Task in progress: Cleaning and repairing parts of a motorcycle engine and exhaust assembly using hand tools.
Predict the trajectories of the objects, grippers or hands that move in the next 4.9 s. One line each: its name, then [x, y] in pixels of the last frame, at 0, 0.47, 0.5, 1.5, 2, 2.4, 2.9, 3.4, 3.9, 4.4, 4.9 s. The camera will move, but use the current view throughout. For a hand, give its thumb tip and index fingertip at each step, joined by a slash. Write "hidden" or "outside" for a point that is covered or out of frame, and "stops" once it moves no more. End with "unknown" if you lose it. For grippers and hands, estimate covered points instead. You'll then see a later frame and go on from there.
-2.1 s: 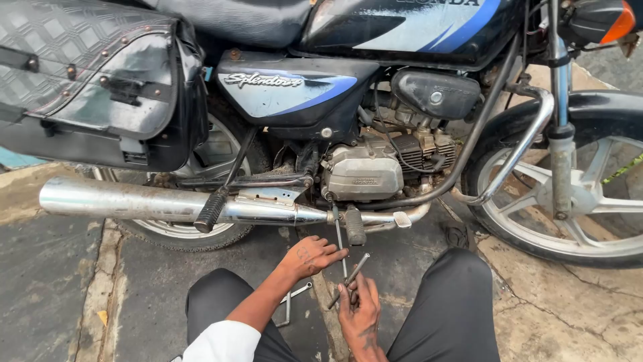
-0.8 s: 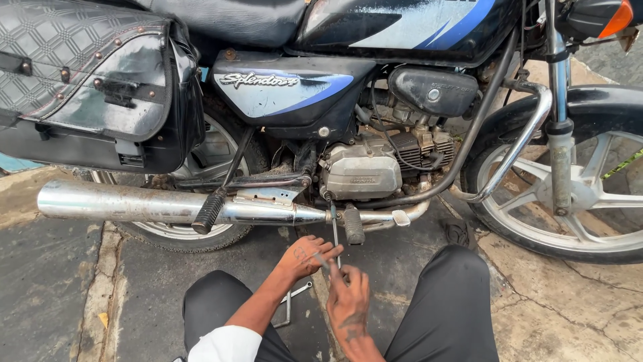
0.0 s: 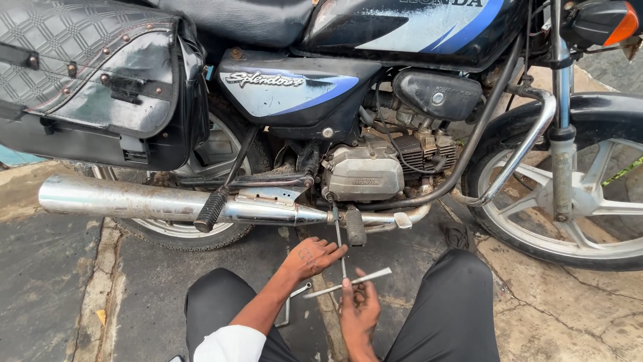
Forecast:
left hand: [328, 255]/[344, 244] [333, 257]/[347, 249] [332, 257]/[347, 248] [331, 256]/[346, 249] [337, 259]/[351, 252] [333, 258]/[349, 252] [336, 243]/[326, 231] [348, 261]/[345, 265] stops
right hand: [345, 284]/[354, 270] [342, 288]/[341, 267] [342, 288]/[341, 267] [345, 285]/[357, 268] [334, 291]/[336, 293] [350, 281]/[357, 270] [344, 283]/[351, 263] [332, 292]/[340, 274] [348, 289]/[356, 286] [351, 294]/[345, 273] [343, 289]/[336, 299]

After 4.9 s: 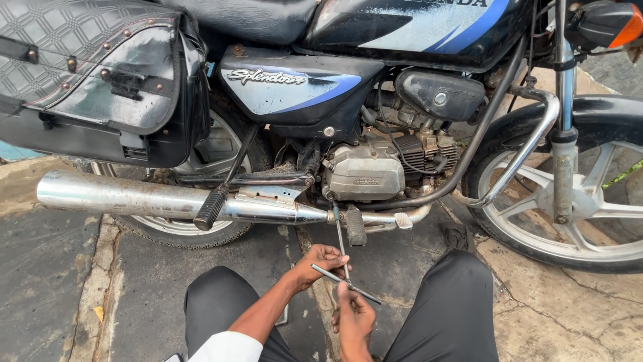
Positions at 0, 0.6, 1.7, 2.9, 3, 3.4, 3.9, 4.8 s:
right hand: [341, 287]/[334, 298] [348, 293]/[348, 273] [349, 293]/[350, 269] [347, 288]/[352, 284] [346, 290]/[354, 276] [349, 293]/[340, 282] [346, 286]/[355, 285] [345, 299]/[334, 281]

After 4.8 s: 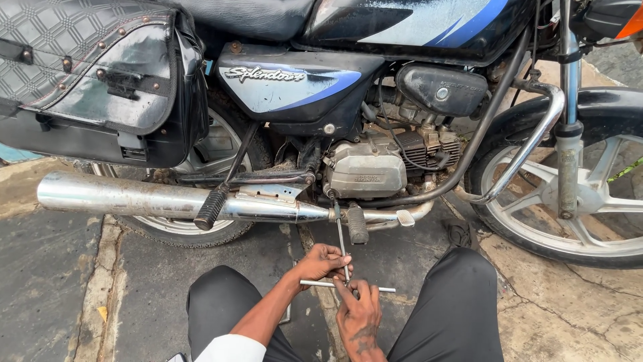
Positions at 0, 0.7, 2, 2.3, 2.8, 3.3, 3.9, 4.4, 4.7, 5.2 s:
left hand: [349, 258]/[348, 263] [349, 260]/[349, 260] [348, 262]/[350, 260] [348, 262]/[348, 261] [345, 259]/[344, 258] [337, 242]/[341, 252] [337, 242]/[339, 248] [338, 248]/[336, 241] stops
right hand: [347, 298]/[336, 280] [345, 286]/[355, 273] [345, 284]/[348, 282] [340, 289]/[347, 267] [346, 269]/[346, 263] [340, 248]/[333, 253] [336, 253]/[332, 261] stops

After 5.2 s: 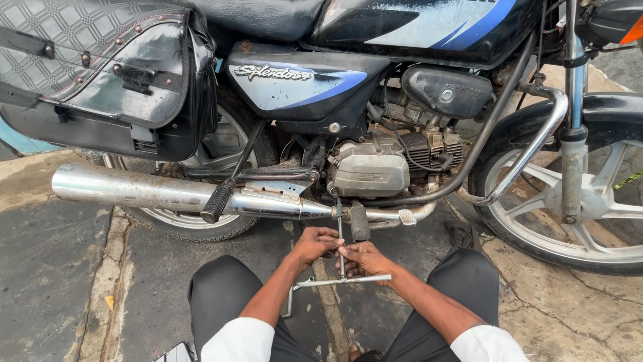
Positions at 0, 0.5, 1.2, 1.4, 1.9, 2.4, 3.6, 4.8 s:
left hand: [342, 242]/[337, 234] [345, 236]/[341, 235] [343, 236]/[339, 232] [343, 234]/[340, 231] [336, 232]/[332, 222] [359, 298]/[364, 282] [344, 274]/[333, 260] [351, 280]/[344, 271]

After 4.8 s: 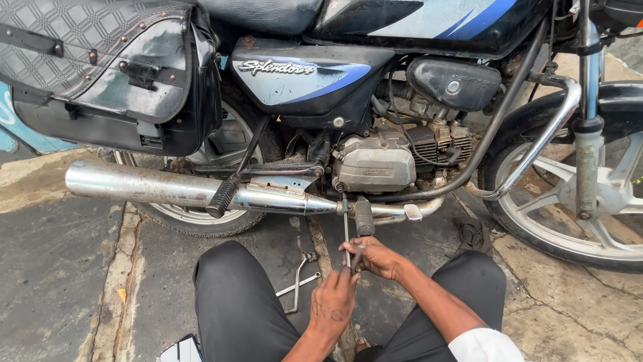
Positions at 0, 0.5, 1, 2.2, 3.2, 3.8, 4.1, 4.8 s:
left hand: [356, 278]/[349, 269] [348, 271]/[335, 260] [349, 272]/[300, 250] [352, 290]/[361, 276] [354, 275]/[343, 255] [346, 292]/[358, 275] [359, 283]/[353, 267] [354, 288]/[358, 268]

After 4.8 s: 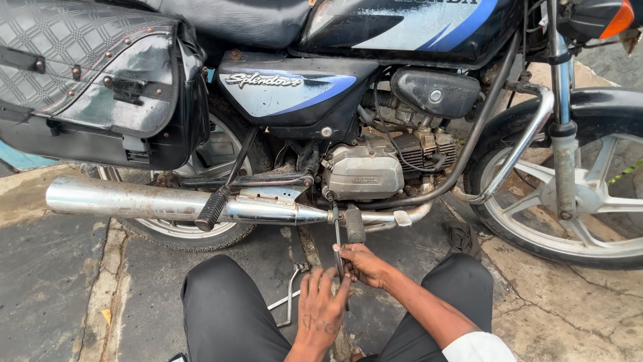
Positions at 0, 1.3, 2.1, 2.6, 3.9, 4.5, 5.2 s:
metal T-handle socket wrench: [339, 253] [340, 253] [337, 256] [339, 255] [310, 299] stops
left hand: [345, 295]/[349, 275] [345, 277]/[337, 284] [354, 288]/[343, 279] [337, 272]/[336, 277] [313, 197]/[318, 199] [308, 188]/[317, 197] [329, 210]/[310, 200]
right hand: [337, 246]/[336, 257] [337, 246]/[337, 256] [334, 248]/[338, 256] [335, 245]/[339, 254] [337, 203]/[336, 202] [332, 207]/[336, 225] [326, 222]/[328, 217]

